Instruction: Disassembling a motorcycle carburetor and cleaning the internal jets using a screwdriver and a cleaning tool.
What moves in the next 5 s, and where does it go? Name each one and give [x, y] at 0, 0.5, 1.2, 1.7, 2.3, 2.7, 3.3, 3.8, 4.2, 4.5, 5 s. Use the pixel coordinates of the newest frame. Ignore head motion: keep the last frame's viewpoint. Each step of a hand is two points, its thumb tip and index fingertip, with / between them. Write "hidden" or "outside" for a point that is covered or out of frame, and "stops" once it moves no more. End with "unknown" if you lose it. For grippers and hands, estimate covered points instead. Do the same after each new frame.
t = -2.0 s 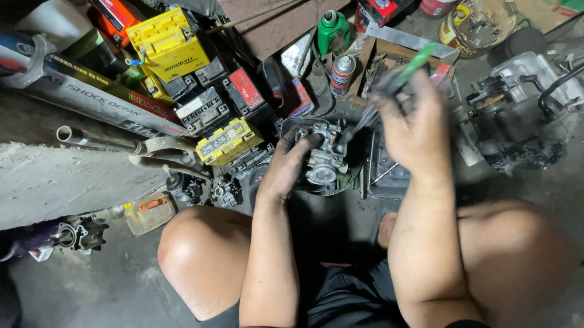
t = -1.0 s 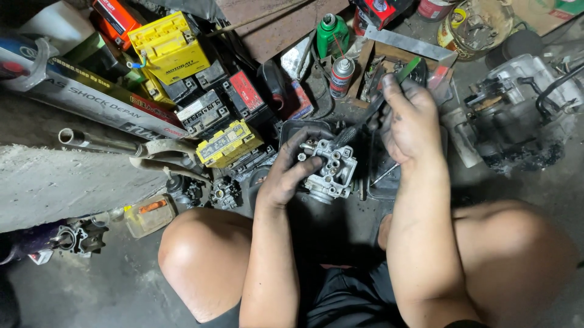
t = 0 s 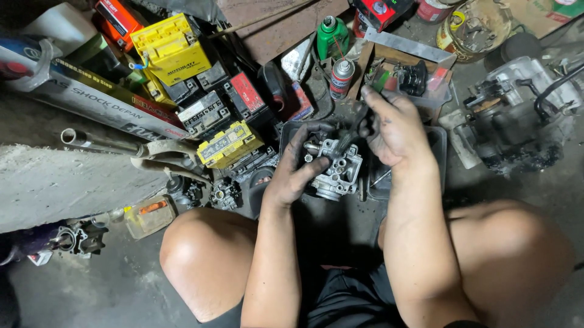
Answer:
silver metal carburetor body: [334, 169] [338, 172] [341, 178] [343, 167] [343, 168] [341, 171] [345, 177] [346, 181] [345, 179] [347, 179] [345, 172]
green-handled toothbrush: [361, 116] [377, 106] [392, 104] [390, 104] [376, 110] [400, 107] [417, 99] [408, 95] [411, 93] [397, 98] [423, 100]
left hand: [328, 165]/[331, 129] [333, 165]/[332, 125] [337, 170]/[336, 130] [321, 178]/[337, 126] [321, 178]/[338, 124] [311, 181]/[343, 131] [306, 173]/[337, 139] [299, 186]/[341, 141] [299, 187]/[341, 137] [302, 185]/[344, 137] [310, 170]/[338, 136]
right hand: [364, 88]/[366, 97] [388, 83]/[385, 79] [399, 82]/[398, 81] [382, 92]/[383, 87] [357, 114]/[364, 108] [391, 100]/[389, 93] [410, 95]/[417, 90] [415, 77]/[411, 77] [419, 74]/[412, 71] [400, 82]/[397, 81] [419, 98]/[420, 95]

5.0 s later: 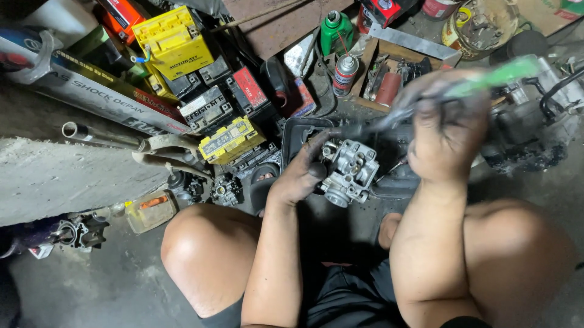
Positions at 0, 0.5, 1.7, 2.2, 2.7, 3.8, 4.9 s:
silver metal carburetor body: [349, 171] [345, 167] [350, 159] [351, 160] [351, 158] [336, 136] [265, 122]
green-handled toothbrush: [433, 98] [454, 94] [434, 99] [435, 104] [420, 100] [407, 111] hidden
left hand: [314, 169]/[342, 134] [324, 183]/[346, 132] [346, 183]/[337, 124] [357, 180]/[341, 126] [365, 182]/[348, 128] [354, 170]/[321, 110] [285, 143]/[236, 112]
right hand: [429, 97]/[429, 93] [448, 93]/[461, 83] [427, 100]/[416, 98] [414, 105]/[423, 100] [407, 92]/[419, 90] [385, 106]/[404, 103] [308, 92]/[309, 91]

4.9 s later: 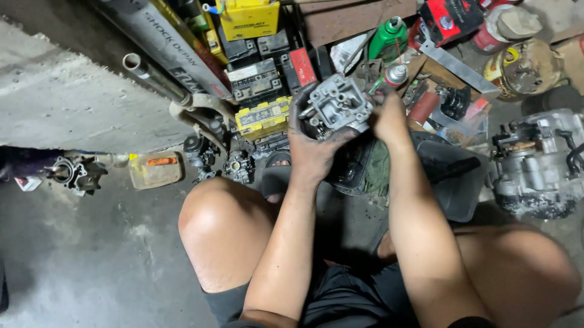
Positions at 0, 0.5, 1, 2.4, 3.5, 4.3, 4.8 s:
silver metal carburetor body: [337, 106] [343, 115] [345, 112] [396, 133] [388, 140] [392, 143] [406, 151]
green-handled toothbrush: hidden hidden [437, 106] [466, 135] [481, 142] [484, 148] [511, 148]
left hand: [352, 132]/[308, 88] [352, 148]/[316, 89] [363, 143]/[329, 91] [408, 171]/[381, 108] [398, 176]/[377, 114] [406, 178]/[386, 118] [421, 175]/[395, 117]
right hand: [366, 89]/[365, 88] [372, 76]/[363, 77] [459, 96]/[471, 89] [505, 122]/[513, 121] [524, 131]/[530, 123] [531, 137]/[542, 132] [552, 144]/outside

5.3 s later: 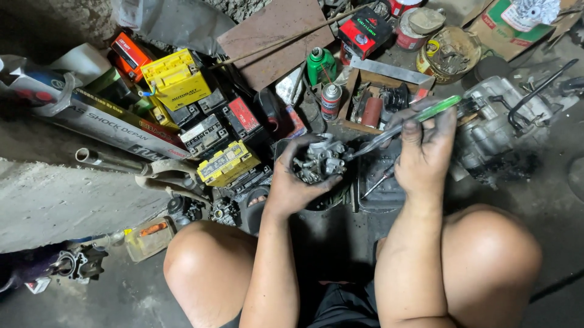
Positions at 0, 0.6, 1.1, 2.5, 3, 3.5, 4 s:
silver metal carburetor body: [320, 160] [327, 156] [341, 150] [337, 148] [333, 148] [325, 137] [327, 139]
green-handled toothbrush: [400, 128] [403, 123] [418, 114] [405, 117] [411, 118] [409, 121] [413, 122]
left hand: [337, 178]/[316, 137] [342, 174]/[325, 138] [353, 169]/[342, 131] [352, 171]/[323, 110] [344, 170]/[299, 102] [337, 154]/[300, 104] [316, 154]/[316, 105]
right hand: [411, 119]/[416, 109] [435, 104]/[439, 98] [454, 94]/[442, 107] [429, 96]/[427, 99] [438, 102]/[441, 103] [439, 102]/[445, 98] [447, 99]/[444, 93]

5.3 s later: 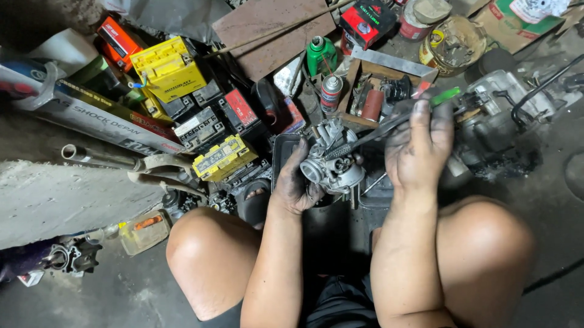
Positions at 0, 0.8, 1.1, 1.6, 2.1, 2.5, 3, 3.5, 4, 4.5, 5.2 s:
silver metal carburetor body: [332, 159] [333, 157] [334, 152] [333, 158] [336, 159] [335, 159] [332, 158] [319, 159] [314, 165] [308, 175] [318, 178]
green-handled toothbrush: [392, 124] [393, 125] [399, 125] [401, 126] [419, 121] [412, 124] [400, 125] [413, 123] [396, 127] [411, 136] [417, 129]
left hand: [306, 128]/[344, 135] [304, 137]/[331, 134] [311, 140]/[327, 129] [311, 139]/[330, 137] [320, 137]/[334, 135] [321, 135]/[329, 135] [317, 138]/[326, 132] [289, 141]/[329, 131] [289, 148]/[327, 140] [290, 147]/[323, 143] [301, 148]/[336, 147]
right hand: [423, 103]/[432, 96] [422, 99]/[429, 99] [432, 102]/[439, 99] [431, 105]/[425, 101] [458, 101]/[453, 100] [453, 106]/[460, 97] [430, 101]/[433, 95] [451, 112]/[459, 101] [431, 114]/[436, 106] [441, 115]/[441, 115] [454, 112]/[457, 104]

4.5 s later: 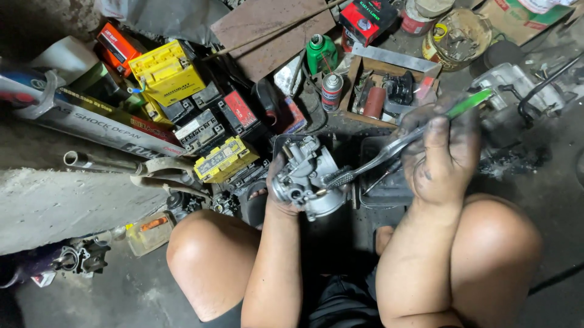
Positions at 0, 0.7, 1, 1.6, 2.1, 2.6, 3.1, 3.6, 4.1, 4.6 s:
silver metal carburetor body: [308, 177] [318, 181] [316, 149] [312, 143] [337, 125] [333, 131] [316, 123] [273, 134] [257, 140] [234, 151]
green-handled toothbrush: [410, 138] [416, 129] [427, 118] [366, 143] [393, 128] [389, 129] [372, 127] [351, 132] [332, 125] [325, 125]
left hand: [290, 149]/[323, 144] [300, 150]/[335, 149] [282, 124]/[335, 120] [276, 119]/[312, 125] [294, 132]/[289, 131] [297, 141]/[290, 126] [277, 116]/[297, 119] [242, 131]/[267, 123] [223, 141]/[254, 128] [200, 152]/[217, 133]
right hand: [440, 116]/[440, 115] [455, 112]/[458, 104] [453, 113]/[451, 105] [342, 153]/[336, 137] [366, 129]/[370, 123] [361, 130]/[364, 123] [340, 123]/[342, 119] [352, 114]/[335, 127] [328, 124]/[329, 119] [319, 130]/[324, 114]

